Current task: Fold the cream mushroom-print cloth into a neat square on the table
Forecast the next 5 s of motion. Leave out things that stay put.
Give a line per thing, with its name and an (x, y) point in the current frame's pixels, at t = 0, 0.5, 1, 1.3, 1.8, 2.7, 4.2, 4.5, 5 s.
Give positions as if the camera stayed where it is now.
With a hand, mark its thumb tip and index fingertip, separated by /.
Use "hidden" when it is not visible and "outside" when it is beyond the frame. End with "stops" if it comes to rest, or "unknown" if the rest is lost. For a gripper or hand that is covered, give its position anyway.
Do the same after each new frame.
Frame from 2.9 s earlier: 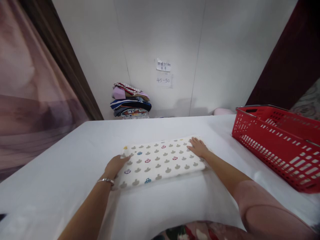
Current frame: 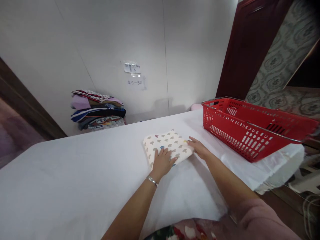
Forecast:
cream mushroom-print cloth: (167, 147) (167, 149) (156, 159) (156, 161) (149, 162) (147, 162) (148, 163) (147, 163) (148, 165)
left hand: (175, 157)/(173, 152) (160, 154)/(158, 150) (139, 152)/(138, 143) (136, 151)/(127, 150) (134, 148)/(131, 145) (140, 185)/(140, 178) (139, 190)/(142, 186) (142, 176)/(143, 174) (151, 179)/(148, 169)
right hand: (187, 141)/(188, 137) (186, 147)/(184, 141) (174, 176)/(172, 161) (180, 145)/(179, 142) (172, 159)/(170, 160) (173, 164)/(166, 161) (177, 167)/(168, 167) (177, 169)/(169, 170) (142, 153)/(142, 143)

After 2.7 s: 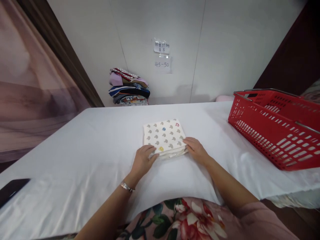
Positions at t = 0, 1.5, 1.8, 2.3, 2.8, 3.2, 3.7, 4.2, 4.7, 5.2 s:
left hand: (157, 154)/(157, 149) (156, 157)/(158, 155) (160, 147)/(160, 146) (166, 153)/(164, 144) (166, 154)/(165, 145) (167, 154)/(166, 145) (150, 146)/(151, 147) (155, 150)/(153, 155) (151, 147)/(147, 142) (146, 138)/(143, 131)
right hand: (187, 146)/(182, 142) (191, 149)/(182, 147) (190, 151)/(183, 150) (161, 130)/(162, 122) (155, 129)/(158, 122) (146, 135)/(146, 129) (170, 136)/(169, 131) (168, 136)/(167, 132) (164, 139)/(163, 134) (176, 141)/(179, 131)

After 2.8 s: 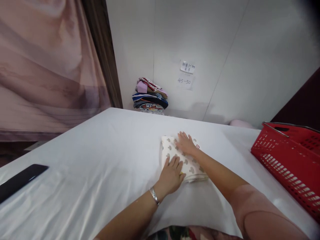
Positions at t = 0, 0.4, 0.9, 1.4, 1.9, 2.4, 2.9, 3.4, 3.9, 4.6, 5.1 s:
cream mushroom-print cloth: (183, 159) (183, 159) (184, 159) (184, 160) (183, 158) (180, 155) (173, 151) (173, 150) (170, 150) stops
left hand: (185, 174)/(183, 163) (186, 174)/(185, 163) (168, 160)/(167, 161) (173, 166)/(170, 172) (170, 162)/(165, 155) (163, 150)/(160, 141) (184, 161)/(181, 153) (186, 163)/(181, 157) (188, 148)/(187, 146) (187, 144)/(185, 146) (190, 144)/(187, 146)
right hand: (174, 142)/(177, 135) (164, 146)/(164, 139) (188, 153)/(186, 147) (186, 153)/(185, 148) (182, 155)/(181, 149) (195, 161)/(198, 150) (199, 158)/(197, 152) (197, 146)/(194, 142) (197, 147)/(193, 145) (194, 146)/(193, 146) (193, 146)/(192, 145)

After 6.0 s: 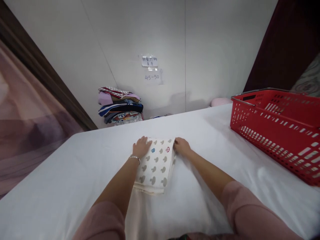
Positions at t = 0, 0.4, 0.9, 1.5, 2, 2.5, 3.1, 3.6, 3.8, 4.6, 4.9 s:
left hand: (151, 141)/(148, 138) (154, 141)/(150, 137) (169, 153)/(170, 150) (171, 146)/(169, 150) (161, 147)/(159, 141) (161, 147)/(159, 141) (181, 157)/(176, 150) (170, 154)/(171, 153) (171, 154)/(171, 153) (171, 154)/(171, 154) (169, 144)/(167, 149)
right hand: (176, 144)/(173, 143) (179, 146)/(178, 147) (178, 146)/(178, 146) (176, 147)/(177, 146) (180, 144)/(181, 143) (180, 144)/(181, 138) (181, 145)/(182, 138) (179, 146)/(181, 142) (178, 149)/(179, 147) (175, 152)/(178, 148) (177, 152)/(178, 148)

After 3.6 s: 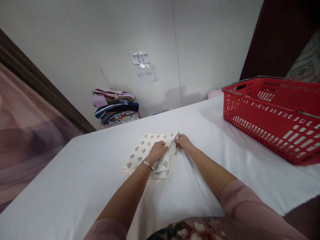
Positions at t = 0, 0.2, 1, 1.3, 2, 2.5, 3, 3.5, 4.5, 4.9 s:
left hand: (166, 148)/(167, 148) (166, 148)/(167, 148) (166, 149)/(166, 149) (163, 140)/(162, 145) (148, 138)/(145, 137) (149, 131)/(149, 133) (147, 131)/(147, 134) unknown
right hand: (174, 141)/(176, 137) (173, 144)/(174, 142) (170, 147)/(173, 143) (172, 146)/(173, 142) (173, 145)/(174, 141) (173, 145)/(173, 141) (173, 143)/(174, 138) (170, 148)/(173, 147) (169, 161)/(170, 158) (168, 157)/(169, 159)

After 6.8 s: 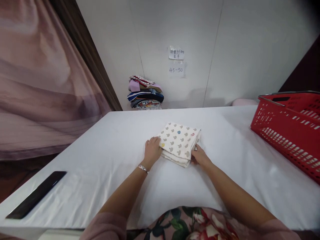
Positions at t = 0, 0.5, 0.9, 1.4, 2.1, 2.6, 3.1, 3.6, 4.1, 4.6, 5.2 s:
cream mushroom-print cloth: (178, 143) (175, 142) (175, 141) (174, 139) (175, 139) (173, 139) (173, 140) (173, 140) (174, 140) (174, 140) (174, 142)
left hand: (159, 147)/(163, 140) (152, 145)/(158, 140) (172, 141)/(177, 135) (190, 139)/(188, 137) (188, 141)/(187, 141) (187, 136)/(186, 139) (187, 135)/(186, 138) (190, 135)/(186, 137) (188, 134)/(185, 136) (190, 134)/(186, 137) (175, 127)/(171, 123)
right hand: (187, 150)/(189, 145) (188, 153)/(193, 142) (188, 150)/(190, 144) (191, 144)/(191, 141) (192, 142)/(192, 141) (193, 135)/(193, 135) (194, 135)/(193, 135) (194, 135)/(193, 133) (194, 135)/(193, 134) (194, 133)/(193, 134) (192, 135)/(193, 134)

